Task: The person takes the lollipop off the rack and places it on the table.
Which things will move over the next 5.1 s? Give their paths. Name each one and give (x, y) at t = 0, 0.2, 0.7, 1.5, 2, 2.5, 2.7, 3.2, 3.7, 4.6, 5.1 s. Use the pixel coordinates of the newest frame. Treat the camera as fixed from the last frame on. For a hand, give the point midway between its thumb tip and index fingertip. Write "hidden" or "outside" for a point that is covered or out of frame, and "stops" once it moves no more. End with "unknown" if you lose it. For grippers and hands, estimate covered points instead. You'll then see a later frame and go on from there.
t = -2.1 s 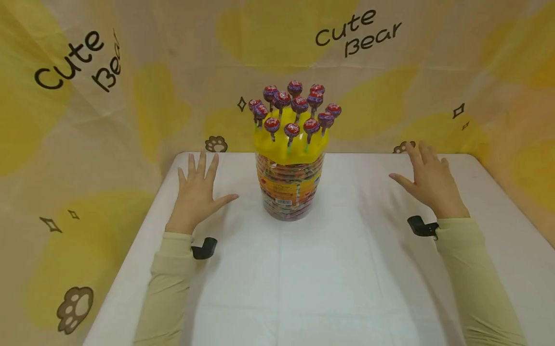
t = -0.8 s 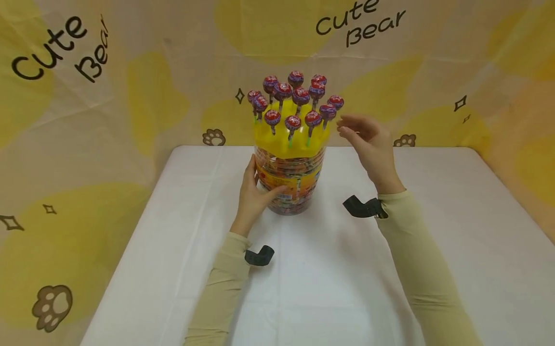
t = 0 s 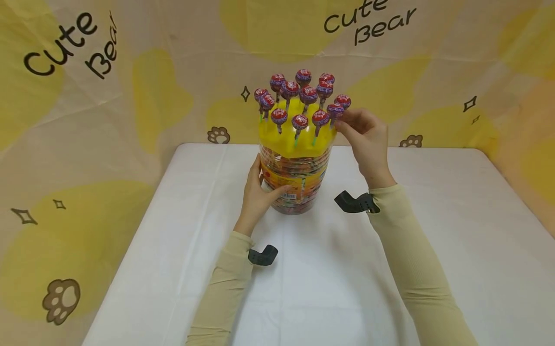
purple lollipop with yellow stick: (343, 103) (342, 101) (364, 100) (356, 158) (346, 178) (343, 182) (342, 182) (340, 185) stops
right hand: (334, 118) (334, 115) (352, 112) (350, 168) (343, 186) (341, 190) (341, 190) (340, 191) (341, 191) (346, 179) (348, 162)

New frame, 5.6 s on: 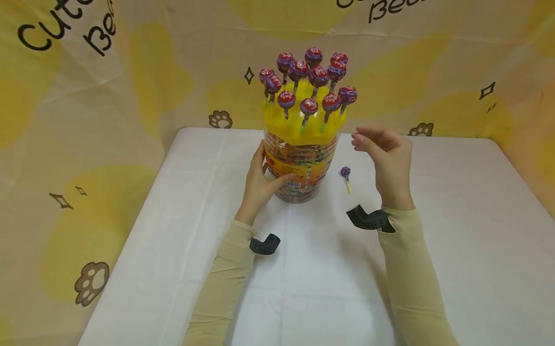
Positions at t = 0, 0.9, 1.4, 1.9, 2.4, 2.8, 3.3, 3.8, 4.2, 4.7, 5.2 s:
purple lollipop with yellow stick: (346, 99) (346, 98) (346, 98) (357, 92) (369, 104) (375, 123) (367, 146) (361, 164) (358, 170) stops
right hand: (355, 131) (339, 114) (338, 112) (346, 105) (358, 116) (365, 134) (360, 155) (358, 174) (355, 178) stops

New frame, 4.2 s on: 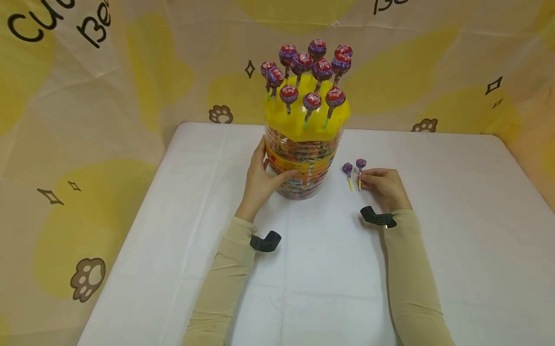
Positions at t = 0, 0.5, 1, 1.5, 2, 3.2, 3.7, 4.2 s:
right hand: (358, 176) (356, 176) (358, 177) (358, 178) (358, 178) (363, 151) (360, 125) (354, 96)

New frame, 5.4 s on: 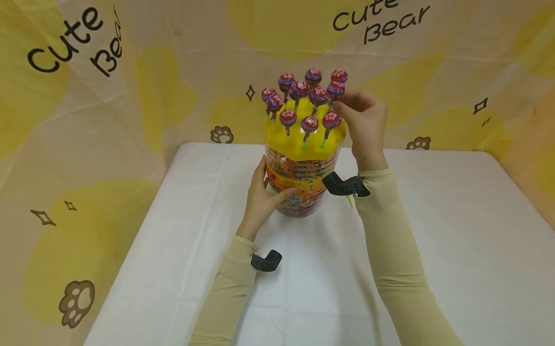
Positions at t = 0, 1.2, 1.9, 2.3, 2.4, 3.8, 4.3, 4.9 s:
purple lollipop with yellow stick: (339, 78) (375, 114) (370, 160) (371, 170) (370, 172) (366, 185) stops
right hand: (332, 97) (361, 130) (363, 171) (364, 181) (364, 183) (363, 194) stops

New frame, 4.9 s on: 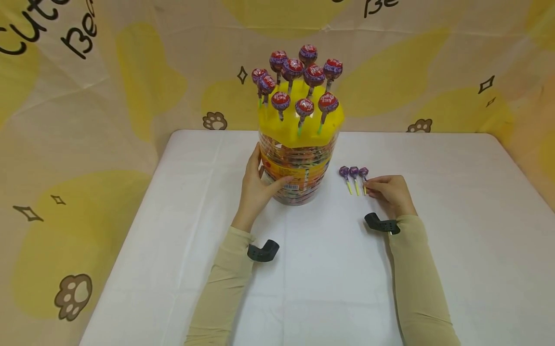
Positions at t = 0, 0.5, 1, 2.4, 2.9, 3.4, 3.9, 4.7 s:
purple lollipop with green stick: (332, 72) (332, 72) (332, 72) (332, 72) (331, 75) (334, 69) (347, 65) (368, 88)
right hand: (363, 184) (366, 184) (366, 165) (331, 95) (324, 92) (325, 86) (329, 83) (348, 103)

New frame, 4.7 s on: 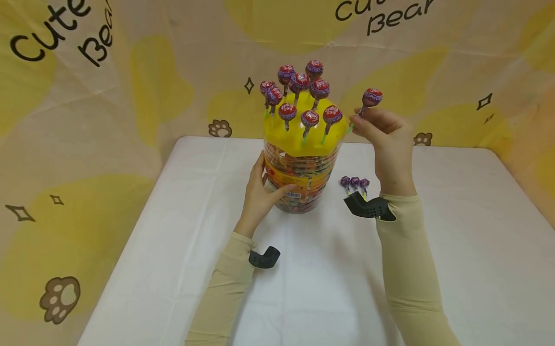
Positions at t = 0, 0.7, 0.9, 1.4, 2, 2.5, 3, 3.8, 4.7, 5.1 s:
purple lollipop with green stick: (370, 101) (379, 132) (380, 139) (382, 154) (383, 170) (380, 184) (378, 186) (375, 186) stops
right hand: (351, 114) (362, 143) (364, 151) (369, 166) (375, 180) (374, 193) (373, 195) (371, 194) (373, 194) (378, 192)

